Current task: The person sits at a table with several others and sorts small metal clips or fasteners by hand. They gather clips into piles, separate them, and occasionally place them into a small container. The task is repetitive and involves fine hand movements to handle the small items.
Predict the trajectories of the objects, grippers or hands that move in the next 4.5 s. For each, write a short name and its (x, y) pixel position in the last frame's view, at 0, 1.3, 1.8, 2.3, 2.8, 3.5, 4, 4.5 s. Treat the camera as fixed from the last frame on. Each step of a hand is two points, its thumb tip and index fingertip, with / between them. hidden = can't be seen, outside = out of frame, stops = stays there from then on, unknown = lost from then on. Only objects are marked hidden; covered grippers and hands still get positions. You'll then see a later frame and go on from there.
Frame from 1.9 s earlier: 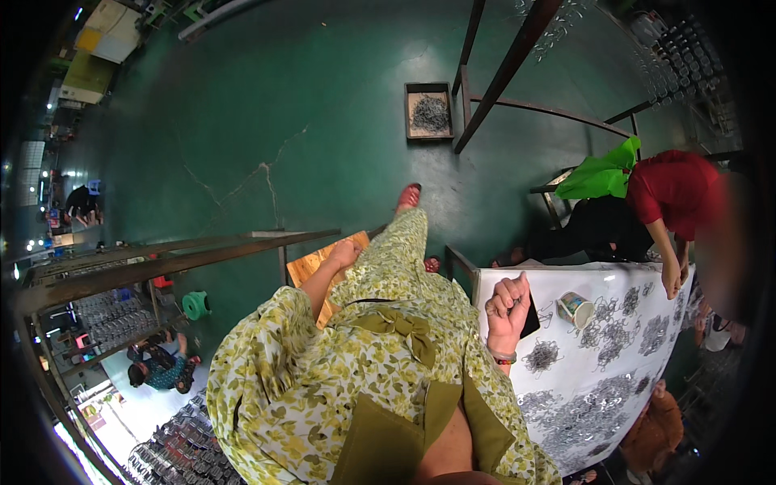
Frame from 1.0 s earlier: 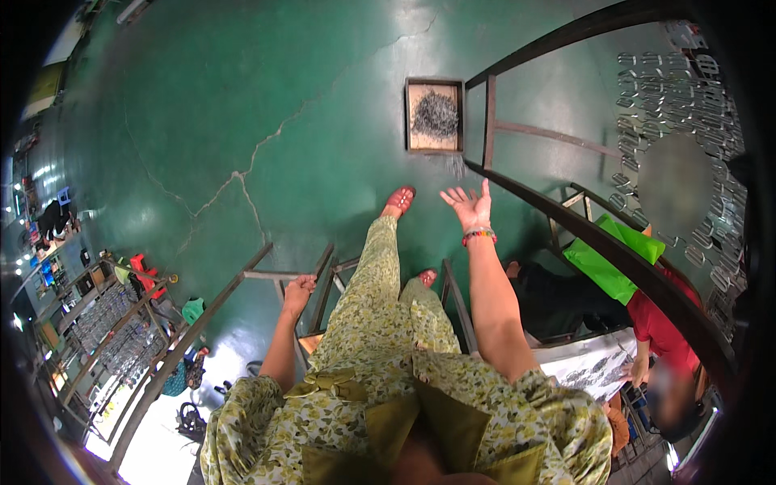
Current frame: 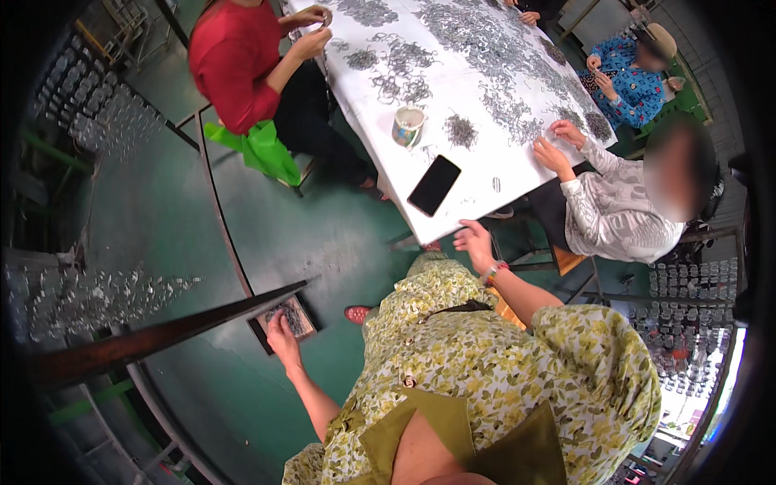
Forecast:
tangled pile of dark wire clips: (460, 131) (452, 87) (455, 67) (458, 57) stops
left hand: (283, 318)/(282, 313) (390, 115)/(393, 108) (389, 119)/(389, 111) (419, 116)/(417, 113) (460, 125)/(457, 122) (508, 100)/(503, 100) (485, 92)/(480, 94) (522, 68)/(512, 61)
right hand: (460, 231)/(454, 221) (474, 58)/(463, 54) (471, 50)/(462, 47) (476, 75)/(464, 66) (519, 93)/(510, 86) (501, 69)/(501, 63) (510, 65)/(508, 68) (530, 67)/(523, 70)

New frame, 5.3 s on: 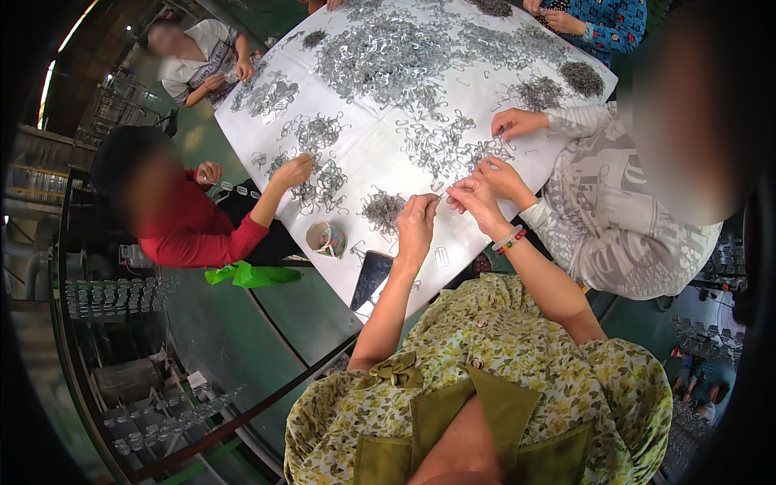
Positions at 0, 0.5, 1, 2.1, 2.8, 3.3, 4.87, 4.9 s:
silver metal hook: (444, 194) (445, 192) (447, 222) (461, 213) hidden hidden hidden hidden
left hand: (434, 204)/(432, 197) (432, 204)/(432, 200) (440, 222)/(440, 213) (441, 163)/(441, 166) (450, 174)/(446, 166) (457, 180)/(449, 165) (432, 182)/(429, 184) (432, 186)/(428, 187)
right hand: (448, 188)/(449, 194) (451, 186)/(453, 193) (452, 215)/(454, 221) (465, 213)/(458, 216) (458, 173)/(450, 171) (464, 166)/(466, 154) (462, 174)/(457, 173) (462, 182)/(457, 179)

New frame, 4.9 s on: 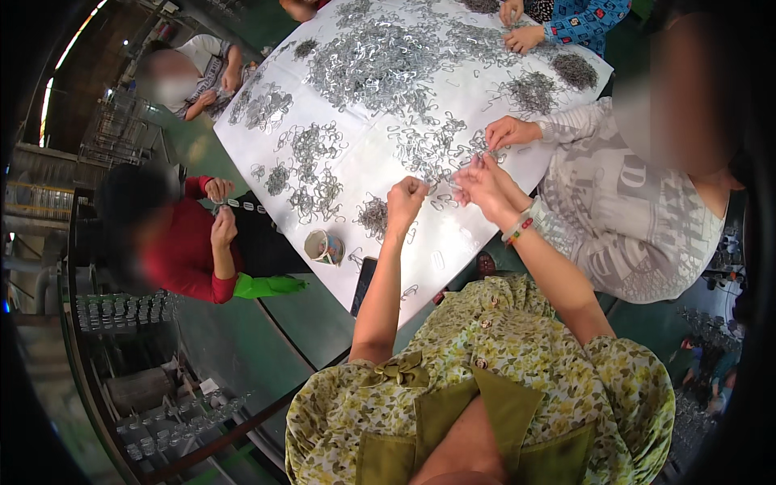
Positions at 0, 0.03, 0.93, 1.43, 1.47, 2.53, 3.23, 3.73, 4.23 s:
left hand: (426, 186)/(423, 189) (426, 190)/(423, 192) (436, 179)/(434, 177) (426, 187)/(422, 184) (425, 187)/(421, 184) (412, 183)/(408, 184) (433, 187)/(429, 182) (430, 173)/(423, 155) (442, 213)/(439, 208)
right hand: (455, 177)/(450, 176) (455, 185)/(450, 182) (461, 168)/(452, 171) (440, 168)/(439, 164) (439, 168)/(439, 163) (430, 167)/(425, 155) (448, 173)/(437, 160) (455, 160)/(453, 158) (465, 200)/(465, 199)

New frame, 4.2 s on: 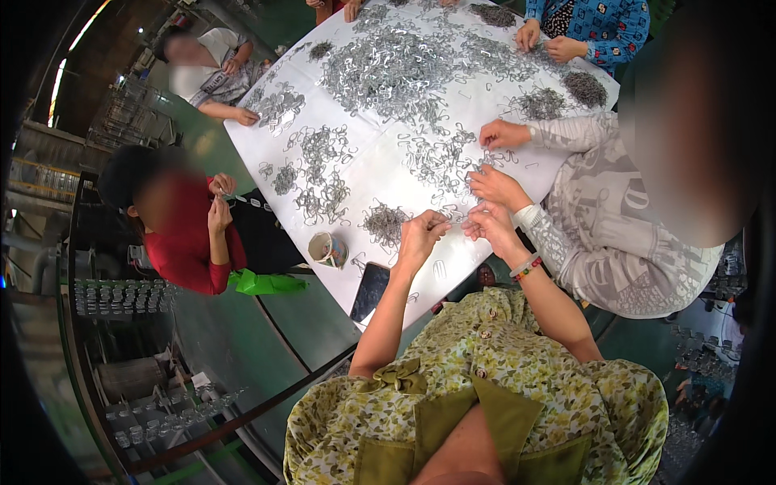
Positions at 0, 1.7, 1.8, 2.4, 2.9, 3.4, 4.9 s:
silver metal hook: hidden hidden hidden hidden hidden (436, 167) (443, 210)
left hand: (447, 225)/(445, 220) (434, 165)/(427, 159) (434, 171)/(426, 160) (440, 198)/(440, 190) (444, 184)/(440, 185) (430, 171)/(426, 167) (431, 212)/(436, 217)
right hand: (470, 214)/(470, 213) (510, 157)/(496, 154) (498, 156)/(494, 153) (500, 164)/(502, 164) (511, 213)/(508, 196) (448, 175)/(446, 149) (449, 203)/(449, 201)

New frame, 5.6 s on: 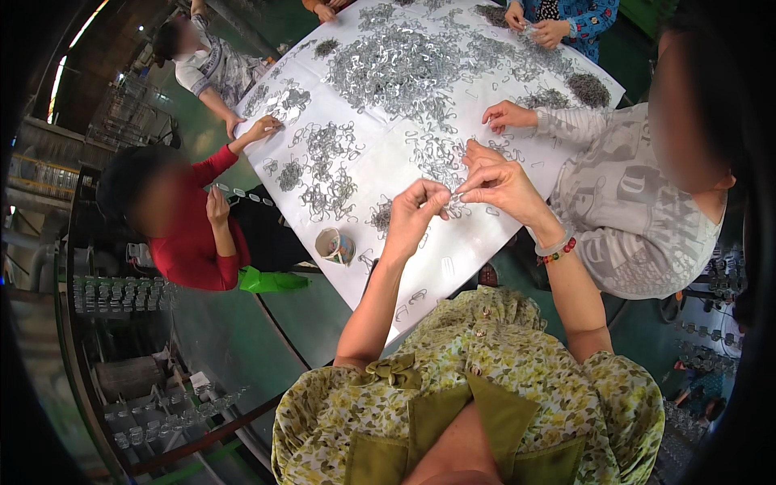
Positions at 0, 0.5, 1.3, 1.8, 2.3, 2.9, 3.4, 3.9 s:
silver metal hook: (456, 196) (457, 277) (486, 258) (507, 262) hidden hidden hidden hidden
left hand: (446, 193)/(446, 197) (446, 182)/(445, 184) (446, 185)/(442, 177) (449, 188)/(448, 182) (451, 176)/(451, 170) (455, 186)/(456, 179) (436, 202)/(439, 197) (457, 177)/(458, 163)
right hand: (461, 201)/(463, 195) (461, 274)/(460, 273) (491, 261)/(489, 259) (509, 252)/(500, 247) (475, 170)/(466, 173) (469, 172)/(466, 172) (472, 179)/(472, 175) (500, 256)/(492, 246)

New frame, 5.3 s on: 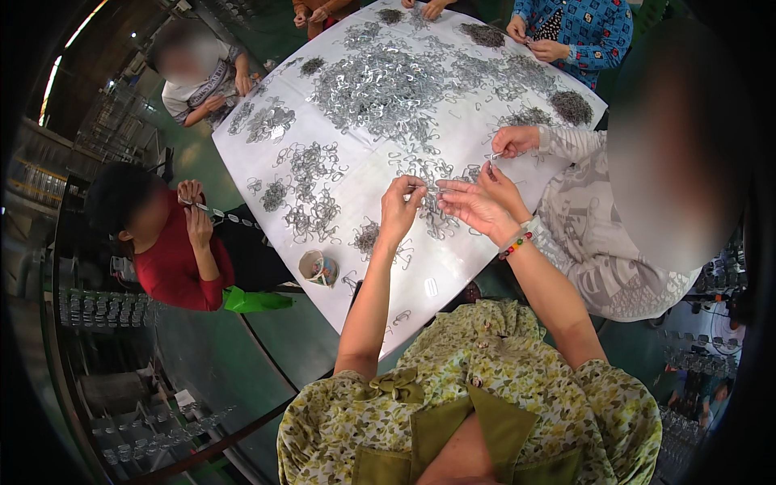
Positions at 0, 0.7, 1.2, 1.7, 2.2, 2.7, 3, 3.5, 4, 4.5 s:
silver metal hook: hidden hidden hidden hidden (453, 214) (460, 234) (453, 239) (458, 231) (455, 241) (472, 236)
left hand: (425, 188)/(423, 185) (447, 194)/(445, 188) (424, 189)/(417, 180) (432, 218)/(427, 215) (445, 220)/(442, 215) (452, 239)/(447, 236) (451, 241)/(446, 237) (448, 241)/(445, 231) (445, 242)/(443, 237) (466, 241)/(468, 246)
right hand: (447, 192)/(440, 187) (465, 191)/(456, 190) (464, 175)/(465, 163) (484, 266)/(475, 254) (467, 215)/(463, 211) (468, 229)/(470, 219) (464, 233)/(465, 215) (471, 229)/(465, 228) (472, 243)/(469, 237) (482, 227)/(477, 225)

